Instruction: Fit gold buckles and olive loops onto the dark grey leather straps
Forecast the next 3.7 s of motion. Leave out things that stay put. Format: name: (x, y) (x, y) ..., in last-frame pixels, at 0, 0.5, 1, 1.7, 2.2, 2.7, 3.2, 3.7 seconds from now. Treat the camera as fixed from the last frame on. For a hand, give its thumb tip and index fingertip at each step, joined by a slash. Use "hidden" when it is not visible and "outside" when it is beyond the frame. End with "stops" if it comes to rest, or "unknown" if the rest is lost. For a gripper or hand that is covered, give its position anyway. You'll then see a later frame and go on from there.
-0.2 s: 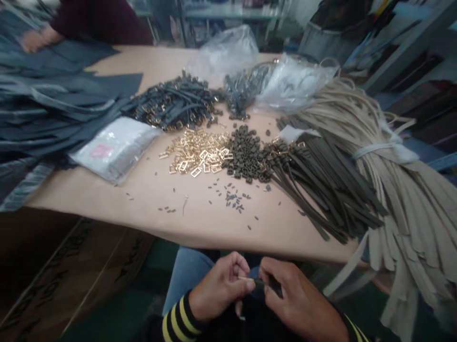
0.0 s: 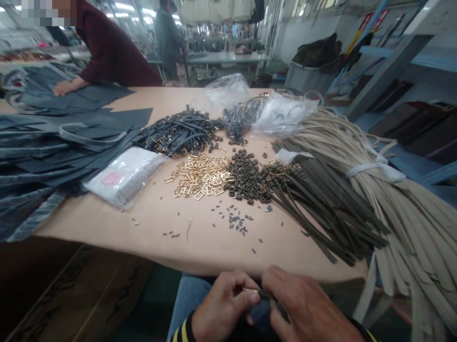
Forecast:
dark leather strap: (270, 300) (257, 234) (257, 241) (279, 237) (281, 238) (288, 243) (276, 280) (278, 300)
gold buckle: hidden hidden hidden hidden hidden (249, 280) (244, 282) (249, 295)
olive loop: hidden hidden (260, 223) (264, 272) (258, 277) (254, 276) (262, 281) (264, 300)
left hand: (264, 295)/(259, 304) (239, 249)/(238, 260) (239, 250)/(238, 262) (258, 278)/(251, 286) (256, 277)/(250, 285) (259, 288)/(259, 290) (254, 282)/(253, 297) (259, 299)/(258, 310)
right hand: (281, 307)/(270, 311) (251, 203)/(249, 206) (261, 225)/(255, 227) (265, 271)/(261, 271) (263, 279)/(254, 273) (259, 281)/(260, 284) (269, 288)/(268, 282) (269, 307)/(277, 322)

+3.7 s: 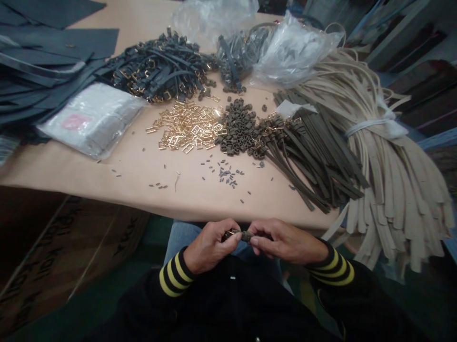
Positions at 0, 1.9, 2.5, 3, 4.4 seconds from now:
dark leather strap: (257, 236) (280, 195) hidden hidden hidden
gold buckle: (232, 233) (258, 194) hidden hidden hidden
dark leather strap: hidden hidden (323, 138) (263, 193) (234, 230)
left hand: (241, 235)/(239, 243) (255, 197)/(264, 192) (252, 186)/(257, 179) (235, 176)/(237, 187) (233, 237)/(235, 244)
right hand: (249, 240)/(254, 250) (282, 197)/(274, 202) (326, 118)/(325, 120) (283, 199)/(284, 207) (231, 230)/(232, 229)

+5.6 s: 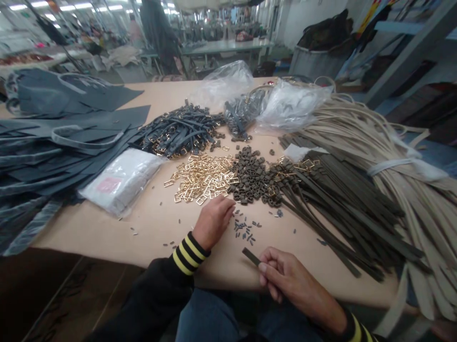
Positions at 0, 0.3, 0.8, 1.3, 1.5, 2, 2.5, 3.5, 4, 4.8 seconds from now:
dark leather strap: (256, 260) (257, 257) (266, 253) (268, 283) (264, 282) (260, 269) (263, 248) (278, 279) (278, 293) (290, 295)
olive loop: hidden hidden (250, 242) (260, 279) (263, 281) (251, 261) (248, 234) (269, 270) (272, 284) (285, 288)
gold buckle: hidden hidden hidden hidden hidden hidden hidden (262, 298) (267, 295) (276, 314)
left hand: (234, 206)/(237, 207) (247, 203)/(249, 204) (250, 241)/(245, 244) (262, 279)/(252, 278) (266, 287)/(257, 277) (251, 257)/(247, 270) (214, 198)/(219, 196) (266, 289)/(258, 300) (271, 302)/(265, 300) (279, 319)/(272, 310)
right hand: (254, 261)/(260, 272) (257, 260)/(263, 268) (271, 260)/(273, 268) (273, 287)/(276, 297) (268, 288)/(272, 297) (264, 274)/(267, 284) (265, 254)/(267, 265) (266, 287)/(271, 299) (263, 305)/(265, 311) (277, 305)/(282, 313)

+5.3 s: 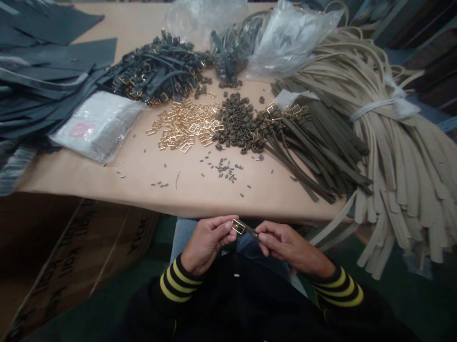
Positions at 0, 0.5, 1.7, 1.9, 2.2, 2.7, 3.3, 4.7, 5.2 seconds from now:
dark leather strap: (253, 233) (255, 238) (239, 236) (237, 239) (238, 236) (235, 231) (250, 233) (252, 237) (252, 243)
gold buckle: (239, 227) (240, 233) (246, 238) (246, 241) (248, 239) (248, 240) (245, 235) (242, 239) (241, 244)
left hand: (237, 223)/(238, 218) (236, 230)/(241, 225) (253, 236)/(247, 235) (250, 241)/(244, 237) (248, 234)/(244, 234) (244, 231)/(239, 232) (240, 234)/(244, 234) (243, 237)/(238, 240) (246, 244)/(238, 239)
right hand: (256, 236)/(255, 243) (260, 241)/(262, 249) (247, 238)/(249, 232) (248, 241)/(243, 241) (249, 238)/(248, 239) (251, 239)/(247, 242) (243, 234)/(245, 230) (246, 241)/(243, 241) (245, 248)/(245, 248)

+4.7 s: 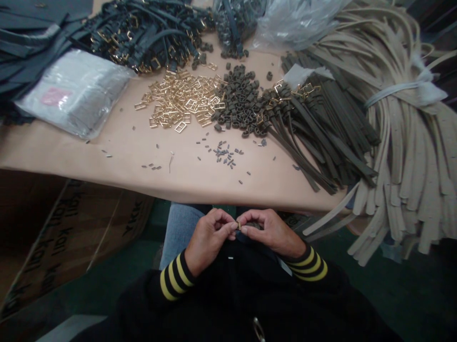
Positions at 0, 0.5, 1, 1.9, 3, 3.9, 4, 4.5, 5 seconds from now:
dark leather strap: (248, 225) (248, 230) (251, 236) (231, 211) (236, 173) (260, 162) (270, 158) (263, 166) (253, 175)
olive loop: hidden hidden (244, 239) hidden (226, 178) hidden hidden hidden hidden
gold buckle: (238, 226) (237, 232) (237, 238) (219, 210) hidden hidden hidden hidden hidden
olive loop: hidden hidden hidden hidden (213, 118) (204, 177) (204, 177) (206, 173) (230, 197)
left hand: (239, 225)/(234, 228) (242, 232)/(234, 226) (239, 238)/(227, 236) (232, 212)/(231, 219) (211, 184)/(210, 199) (221, 182)/(220, 197) (221, 184)/(220, 199) (215, 193)/(216, 208) (222, 197)/(221, 210)
right hand: (242, 229)/(239, 228) (240, 236)/(240, 236) (245, 238)/(247, 239) (236, 212)/(233, 218) (216, 132)/(215, 131) (229, 172)/(223, 173) (222, 169)/(215, 171) (209, 177)/(209, 178) (234, 201)/(232, 197)

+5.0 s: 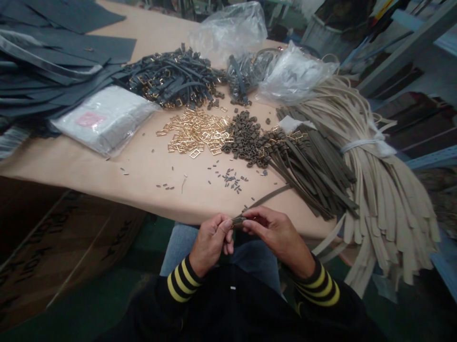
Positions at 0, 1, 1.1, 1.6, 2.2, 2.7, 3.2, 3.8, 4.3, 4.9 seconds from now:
dark leather strap: (261, 200) (268, 201) (269, 202) (268, 213) (263, 242) (261, 243) (296, 171) hidden hidden hidden
olive loop: hidden hidden hidden (255, 220) (255, 242) (251, 243) (289, 164) hidden hidden hidden
gold buckle: hidden hidden hidden (232, 227) (239, 239) (239, 242) (278, 155) hidden hidden hidden
olive loop: (241, 219) (240, 223) (238, 223) (251, 221) (251, 241) (248, 243) (286, 160) hidden hidden hidden
dark leather strap: hidden hidden hidden hidden hidden hidden hidden (319, 151) (259, 214) (237, 238)
left hand: (234, 219)/(231, 232) (239, 222)/(244, 223) (242, 226)/(245, 223) (240, 225)/(239, 231) (246, 240)/(245, 247) (248, 246)/(249, 248) (254, 190)/(254, 178) (253, 193)/(259, 192) (237, 190)/(233, 207) (235, 224)/(233, 240)
right hand: (244, 223)/(242, 220) (242, 226)/(242, 226) (243, 226)/(242, 226) (265, 215)/(260, 205) (257, 245)/(263, 253) (254, 245)/(260, 252) (290, 170)/(290, 183) (324, 143)/(321, 148) (276, 231)/(280, 241) (242, 246)/(241, 246)

